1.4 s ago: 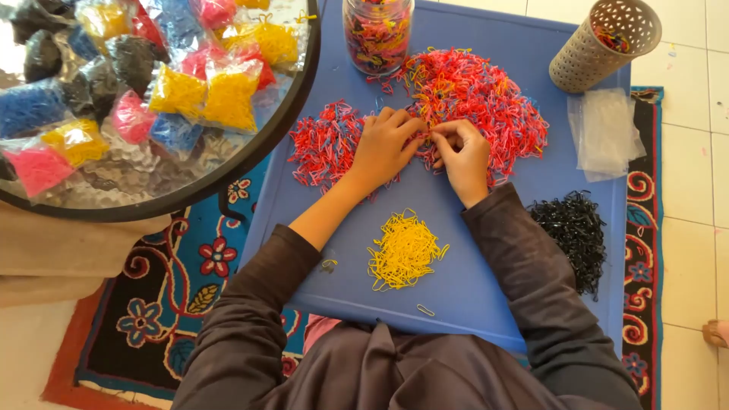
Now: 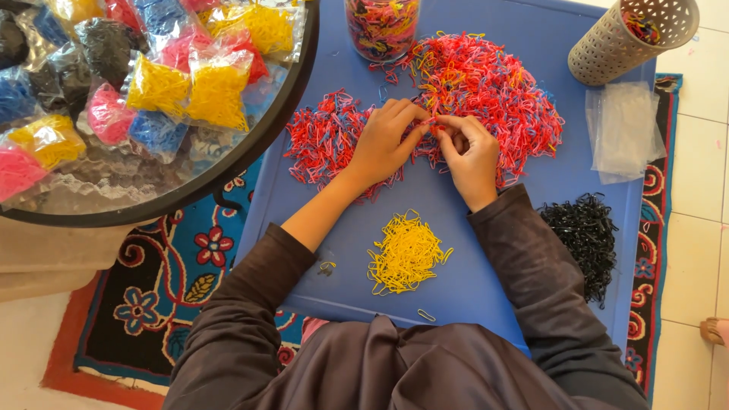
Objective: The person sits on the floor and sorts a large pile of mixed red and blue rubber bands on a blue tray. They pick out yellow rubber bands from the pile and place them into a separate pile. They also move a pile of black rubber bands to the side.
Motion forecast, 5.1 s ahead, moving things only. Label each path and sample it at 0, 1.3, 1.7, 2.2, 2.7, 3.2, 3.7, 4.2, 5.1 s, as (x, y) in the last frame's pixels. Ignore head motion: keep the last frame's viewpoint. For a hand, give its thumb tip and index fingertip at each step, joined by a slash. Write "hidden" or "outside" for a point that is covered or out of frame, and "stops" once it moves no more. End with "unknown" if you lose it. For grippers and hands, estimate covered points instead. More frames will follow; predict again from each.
yellow rubber band: hidden (434, 127) (422, 207) hidden hidden hidden hidden hidden hidden
left hand: (427, 125)/(427, 124) (418, 109)/(418, 108) (421, 114)/(421, 113) (428, 124)/(431, 119) (414, 112)/(420, 105) (413, 128)/(412, 117) (424, 141)/(411, 121) (423, 139)/(420, 133) (421, 131)/(420, 126)
right hand: (442, 130)/(439, 120) (446, 131)/(443, 129) (430, 201)/(428, 200) (432, 133)/(436, 124) (435, 137)/(437, 131) (441, 133)/(441, 130) (439, 133)/(442, 124) (436, 130)/(433, 118) (453, 121)/(455, 114)

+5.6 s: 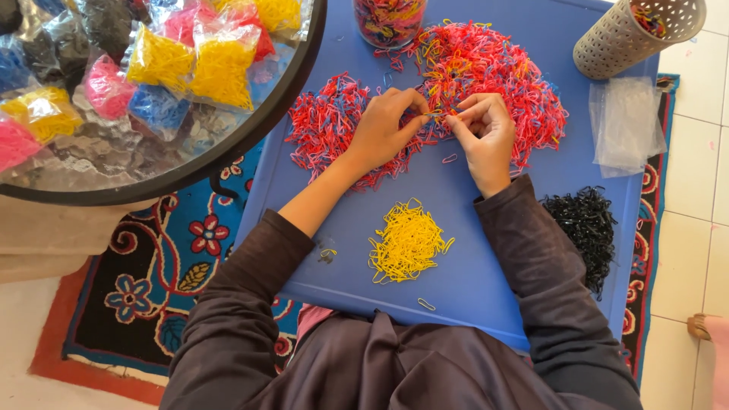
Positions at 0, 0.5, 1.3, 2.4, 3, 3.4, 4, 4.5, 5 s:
yellow rubber band: (437, 115) (443, 117) (435, 118) (435, 118) (435, 177) (428, 282) stops
right hand: (448, 113)/(460, 116) (454, 109)/(458, 108) (441, 116)/(438, 112) (438, 119)/(440, 109) (436, 159)/(421, 170) (440, 118)/(447, 109) (441, 118)/(442, 114) (446, 117)/(448, 112) (438, 167)/(436, 166)

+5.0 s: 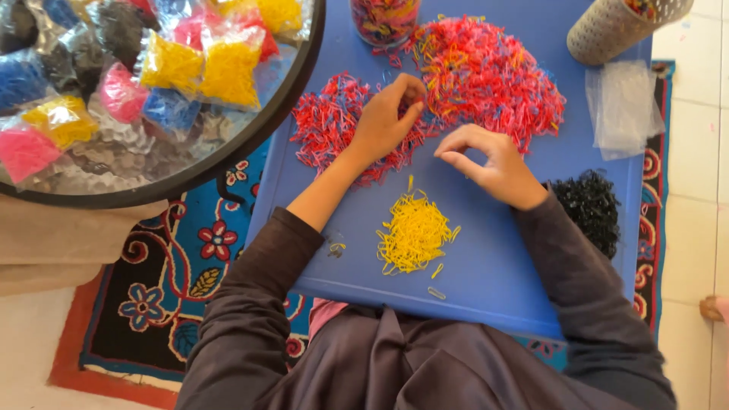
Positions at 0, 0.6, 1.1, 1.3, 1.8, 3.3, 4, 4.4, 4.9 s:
pile of yellow rubber bands: (415, 231) (415, 231) (401, 240) (400, 240) (407, 235) stops
left hand: (422, 107)/(422, 94) (421, 108)/(426, 99) (420, 109)/(426, 101) (421, 109)/(427, 102) (414, 102)/(424, 93) (427, 109)/(427, 104) stops
right hand: (441, 154)/(439, 153) (440, 219)/(443, 181) (396, 291)/(392, 212) (396, 311)/(385, 237) (415, 207)/(428, 158) (451, 100)/(453, 96) (461, 95)/(463, 94) (462, 100)/(468, 93) (458, 100)/(455, 93)

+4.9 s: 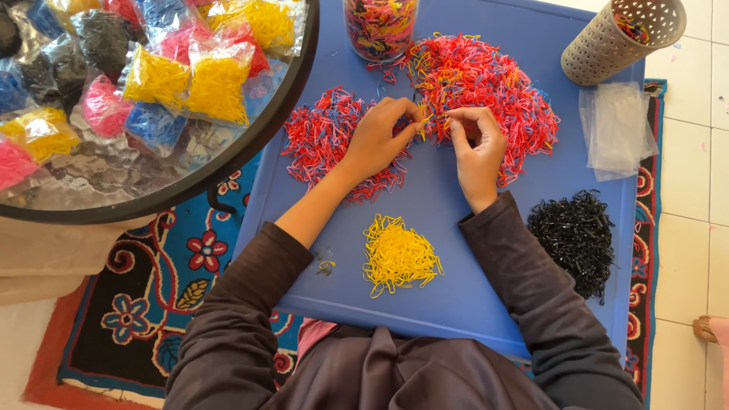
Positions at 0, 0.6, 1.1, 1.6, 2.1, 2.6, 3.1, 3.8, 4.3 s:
yellow rubber band: (425, 123) (425, 123) (427, 130) (434, 121) (424, 131) (421, 130) (437, 119) (389, 207) (389, 207)
right hand: (451, 120)/(449, 113) (444, 118)/(451, 115) (430, 127)/(432, 121) (440, 122)/(442, 119) (419, 133)/(419, 133) (424, 136)/(425, 127) (444, 121)/(443, 118) (419, 132)/(418, 126) (419, 135)/(421, 133)

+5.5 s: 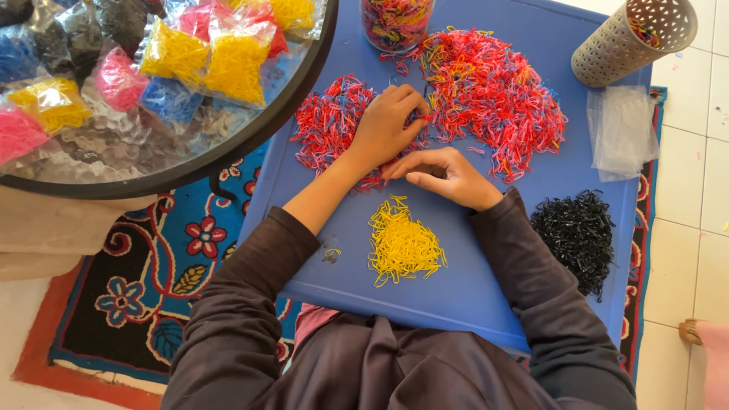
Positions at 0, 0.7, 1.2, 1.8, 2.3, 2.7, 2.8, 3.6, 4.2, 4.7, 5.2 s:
left hand: (424, 123)/(422, 116) (423, 122)/(428, 110) (446, 136)/(445, 87) (418, 129)/(449, 92) (423, 125)/(423, 113) (426, 122)/(418, 119) (428, 121)/(421, 120) (429, 122)/(435, 106) (437, 119)/(429, 96) (436, 121)/(432, 119) (422, 118)/(417, 115)
right hand: (404, 176)/(391, 177) (377, 211)/(358, 212) (454, 128)/(434, 140) (453, 116)/(454, 107) (445, 122)/(454, 124) (441, 126)/(445, 124) (444, 125)/(448, 124) (444, 118)/(444, 114) (429, 143)/(425, 142) (440, 124)/(446, 110) (459, 113)/(453, 116)

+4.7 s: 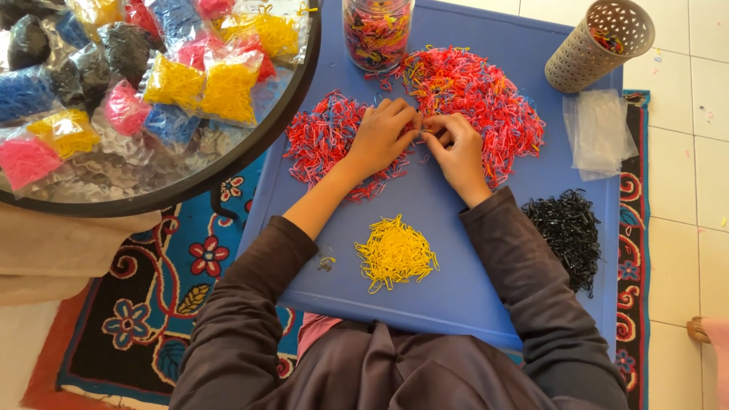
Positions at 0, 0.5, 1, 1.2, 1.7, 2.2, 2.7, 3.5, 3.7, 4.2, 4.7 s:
left hand: (418, 131)/(415, 129) (405, 129)/(400, 126) (415, 163)/(421, 116) (400, 150)/(409, 109) (402, 128)/(407, 122) (427, 137)/(424, 103) (425, 150)/(432, 123) (420, 142)/(407, 106) (418, 132)/(399, 95) (426, 156)/(423, 131) (411, 153)/(414, 139)
right hand: (422, 134)/(427, 120) (438, 123)/(433, 125) (445, 123)/(441, 112) (438, 125)/(433, 119) (419, 140)/(416, 140) (452, 120)/(457, 114) (452, 103)/(445, 100) (406, 87)/(396, 77) (415, 116)/(409, 109) (452, 134)/(436, 127) (436, 153)/(436, 151)

